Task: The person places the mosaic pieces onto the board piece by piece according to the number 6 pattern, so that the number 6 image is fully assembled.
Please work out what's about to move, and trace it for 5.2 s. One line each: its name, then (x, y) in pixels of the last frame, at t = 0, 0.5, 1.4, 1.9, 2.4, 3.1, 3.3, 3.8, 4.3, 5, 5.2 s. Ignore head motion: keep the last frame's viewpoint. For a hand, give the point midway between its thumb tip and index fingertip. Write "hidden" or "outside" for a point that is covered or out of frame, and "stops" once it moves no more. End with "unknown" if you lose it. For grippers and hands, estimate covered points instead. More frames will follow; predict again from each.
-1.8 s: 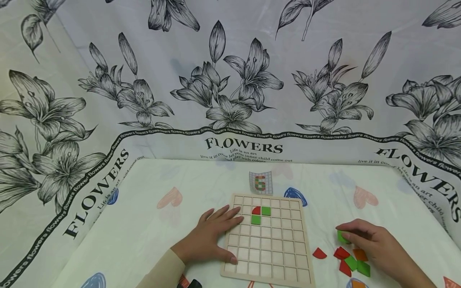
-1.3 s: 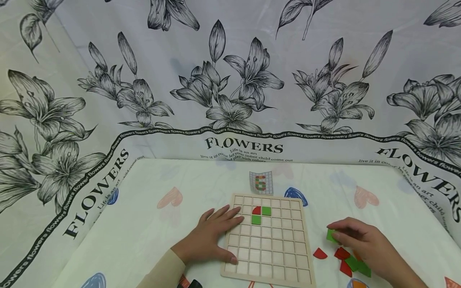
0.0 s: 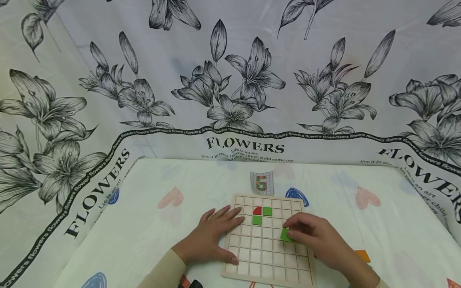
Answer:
green square tile: (286, 235) (267, 232) (257, 231) stops
right hand: (281, 232) (260, 228) (249, 229) (250, 226) (250, 224) (259, 215) (268, 211) (292, 210) (319, 210) (351, 220) (352, 226)

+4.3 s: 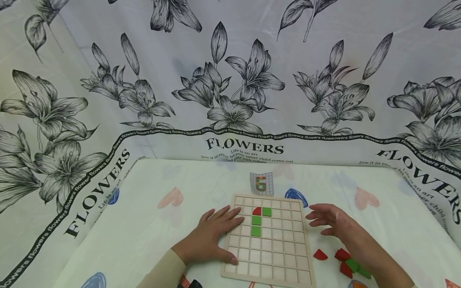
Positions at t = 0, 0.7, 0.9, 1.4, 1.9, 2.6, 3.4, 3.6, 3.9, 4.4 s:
green square tile: (352, 264) (352, 264) (352, 264) (352, 264) (352, 262) (356, 244) (351, 236) (348, 236) (343, 239) (334, 241)
right hand: (318, 210) (350, 220) (351, 226) (344, 247) (348, 262) (347, 247) (348, 237) (345, 237) (340, 238) (332, 240)

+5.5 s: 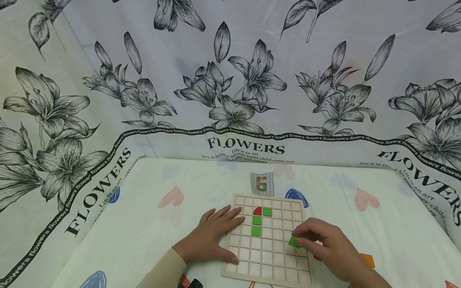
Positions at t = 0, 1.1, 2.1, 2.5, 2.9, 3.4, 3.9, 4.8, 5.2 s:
green square tile: (295, 242) (257, 241) stops
right hand: (290, 240) (250, 239) (251, 236) (250, 235) (257, 223) (272, 208) (288, 204) (314, 227) (312, 241)

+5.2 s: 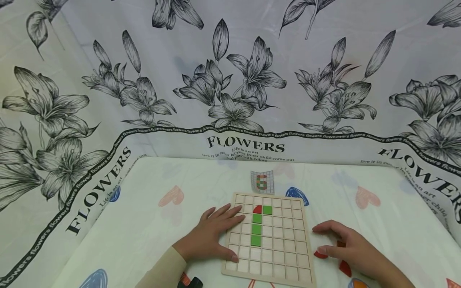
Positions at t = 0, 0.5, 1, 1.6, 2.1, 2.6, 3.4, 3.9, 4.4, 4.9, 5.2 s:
red quarter-circle tile: (320, 254) (319, 251) (321, 242) (320, 233) (316, 237) (304, 239) (268, 246) (256, 246) (256, 250) stops
right hand: (312, 239) (314, 252) (315, 247) (315, 236) (311, 236) (299, 240) (261, 244) (249, 245) (248, 249) stops

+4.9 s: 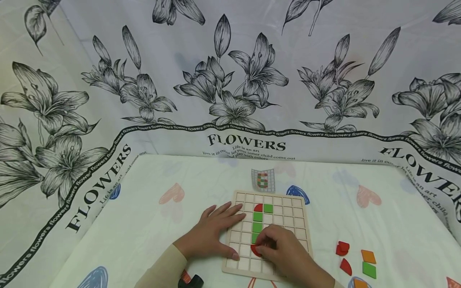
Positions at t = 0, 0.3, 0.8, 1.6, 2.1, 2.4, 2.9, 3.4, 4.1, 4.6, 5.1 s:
right hand: (249, 249) (249, 249) (251, 239) (265, 215) (279, 208) (289, 206) (312, 206) (335, 212) (361, 231) (359, 253) (363, 260)

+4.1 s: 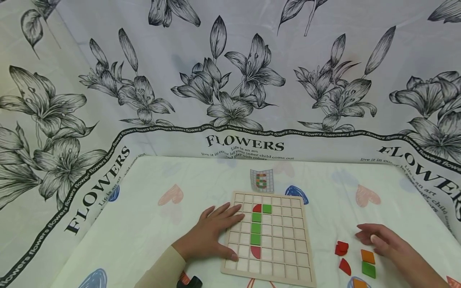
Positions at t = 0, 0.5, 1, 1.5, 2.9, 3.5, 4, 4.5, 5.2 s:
orange square tile: (368, 257) (368, 257) (370, 257) (372, 253) (323, 237) (294, 229) (279, 220) (270, 223) (267, 229)
right hand: (360, 231) (358, 252) (362, 259) (360, 255) (320, 234) (290, 227) (276, 219) (266, 220) (262, 227)

